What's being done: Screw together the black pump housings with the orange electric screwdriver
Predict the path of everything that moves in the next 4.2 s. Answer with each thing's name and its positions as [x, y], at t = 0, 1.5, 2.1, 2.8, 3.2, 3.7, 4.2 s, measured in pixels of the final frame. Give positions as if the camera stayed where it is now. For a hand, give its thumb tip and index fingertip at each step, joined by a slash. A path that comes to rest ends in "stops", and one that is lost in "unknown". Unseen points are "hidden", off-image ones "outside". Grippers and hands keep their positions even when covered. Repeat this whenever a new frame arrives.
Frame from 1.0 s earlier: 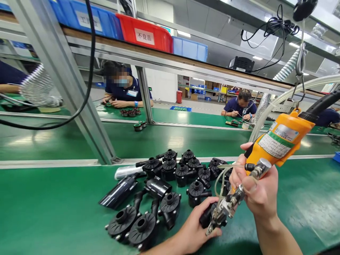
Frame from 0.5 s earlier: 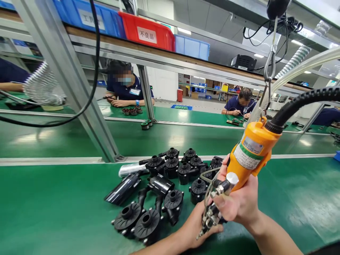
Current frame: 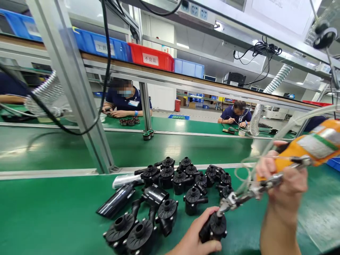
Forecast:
orange electric screwdriver: [308, 150] [288, 137] [264, 139] [300, 139] [315, 143] [292, 139] [305, 139]
black pump housing: [225, 180] [242, 181] [241, 182] [240, 185] [263, 208] stops
black pump housing: [226, 193] [226, 193] [226, 193] [226, 193] [226, 193] [235, 184] [234, 189]
left hand: [219, 252]/[218, 210] [244, 185]/[240, 181] [245, 184]/[239, 184] [243, 187]/[235, 174] [260, 205]/[257, 190] [242, 186]/[229, 172] [237, 188]/[236, 181]
right hand: [273, 165]/[272, 150] [267, 140]/[274, 136] [244, 148]/[253, 144] [271, 142]/[282, 139] [281, 149]/[292, 143] [266, 147]/[271, 136] [277, 150]/[277, 141]

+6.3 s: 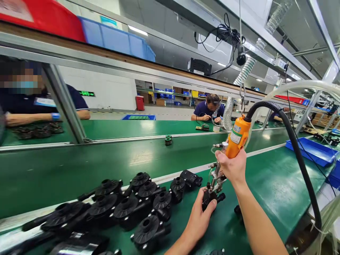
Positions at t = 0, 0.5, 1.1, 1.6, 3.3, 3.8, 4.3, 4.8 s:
orange electric screwdriver: [237, 137] [277, 141] [271, 138] [265, 134] [293, 143] [258, 142] [233, 149] [289, 150]
black pump housing: [210, 200] [231, 194] stops
black pump housing: [177, 188] [192, 202] [212, 221] [211, 208] [212, 210] [210, 211] [212, 211] [221, 208]
left hand: [215, 200]/[213, 190] [187, 200]/[196, 174] [211, 212]/[212, 201] [213, 206]/[204, 198] [219, 217]/[211, 199] [221, 217]/[214, 199] [220, 217]/[216, 193] [220, 224]/[208, 195]
right hand: [216, 152]/[225, 147] [244, 152]/[253, 143] [247, 150]/[250, 143] [239, 148]/[246, 138] [258, 163]/[259, 144] [227, 164]/[235, 144] [205, 175]/[214, 160] [253, 154]/[259, 146]

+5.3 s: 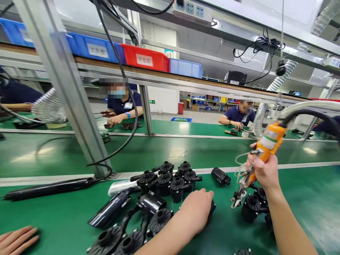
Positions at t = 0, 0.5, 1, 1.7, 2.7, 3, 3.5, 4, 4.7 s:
orange electric screwdriver: [268, 144] [303, 145] [300, 143] [277, 142] [300, 146] [286, 144] [256, 147] [281, 146] [318, 146]
black pump housing: [220, 176] [220, 176] [220, 176] [220, 176] [220, 176] [220, 176] [220, 176] [220, 176] [228, 176]
black pump housing: [209, 207] [244, 222] [230, 206] [230, 206] [235, 209] [235, 208] [234, 205] [257, 209] [257, 209]
left hand: [201, 211]/[211, 206] [252, 233]/[247, 209] [237, 206]/[233, 196] [240, 205]/[234, 199] [246, 211]/[241, 198] [247, 211]/[242, 197] [245, 212]/[242, 192] [240, 215]/[245, 192] [229, 181]/[226, 170]
right hand: [247, 156]/[252, 149] [269, 153]/[277, 145] [268, 155]/[275, 144] [252, 155]/[258, 150] [268, 161]/[270, 149] [257, 160]/[264, 148] [229, 168]/[240, 157] unknown

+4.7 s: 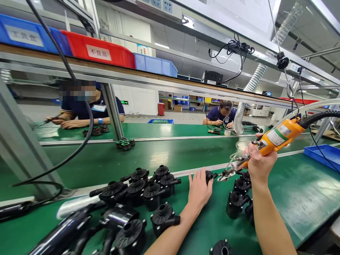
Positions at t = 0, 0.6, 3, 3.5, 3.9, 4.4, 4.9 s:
orange electric screwdriver: [276, 139] [261, 140] hidden hidden hidden [219, 144] [246, 145]
black pump housing: [208, 176] [209, 199] hidden hidden hidden hidden hidden
black pump housing: hidden hidden outside [197, 222] hidden hidden hidden
black pump housing: [120, 217] [120, 217] [120, 217] [120, 217] [114, 234] [166, 226] [179, 223]
left hand: [209, 181]/[207, 170] [214, 199]/[213, 190] outside outside/[200, 203] outside/[129, 220] [179, 240]/[186, 225] [172, 247]/[175, 198]
right hand: [248, 146]/[256, 138] [234, 153]/[243, 141] unknown

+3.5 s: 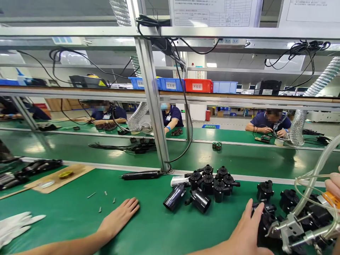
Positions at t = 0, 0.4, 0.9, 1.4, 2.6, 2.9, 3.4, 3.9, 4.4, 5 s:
orange electric screwdriver: hidden hidden [290, 152] outside [319, 158] [322, 159] [322, 153] [330, 157] [283, 154] [279, 152]
black pump housing: [201, 200] [199, 202] [233, 212] [243, 215] [240, 213] [240, 213] hidden hidden hidden hidden
black pump housing: [228, 183] [228, 183] [228, 183] [228, 183] [228, 183] [230, 190] [241, 194] stops
black pump housing: [223, 174] [223, 174] [223, 174] [223, 174] [223, 174] [223, 174] [223, 174] [223, 192] [219, 208] [220, 207]
left hand: outside/[260, 205] [191, 216]/[206, 196] [246, 230]/[249, 220] [240, 232]/[238, 192] [231, 191]/[232, 181] [234, 192]/[233, 186] [238, 189]/[239, 181] [224, 195]/[233, 186] [226, 209]/[222, 191] [229, 213]/[229, 201]

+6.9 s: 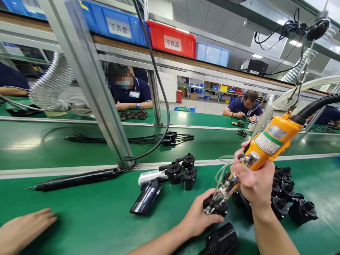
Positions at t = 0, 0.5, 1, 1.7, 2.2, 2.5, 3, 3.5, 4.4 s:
orange electric screwdriver: [268, 143] [241, 147] [323, 158] [277, 140] [280, 139] [259, 140] [260, 141] [300, 146] [273, 143]
black pump housing: [215, 206] [217, 207] [213, 172] stops
black pump housing: [189, 178] [189, 178] [187, 174] [211, 204] [212, 204] [212, 203] [212, 206] [214, 203] [215, 204]
left hand: [227, 221]/[225, 194] [226, 220]/[226, 191] [193, 179]/[201, 166] [219, 216]/[219, 197] [218, 213]/[218, 197] [219, 212]/[218, 198] [219, 219]/[217, 195] [223, 219]/[222, 191] [226, 220]/[224, 192]
right hand: [230, 165]/[243, 148] [209, 168]/[224, 154] [314, 154]/[317, 144] [241, 157]/[251, 143] [245, 159]/[255, 144] [232, 158]/[244, 147] [233, 155]/[246, 147] [254, 162]/[260, 147] [236, 163]/[248, 144]

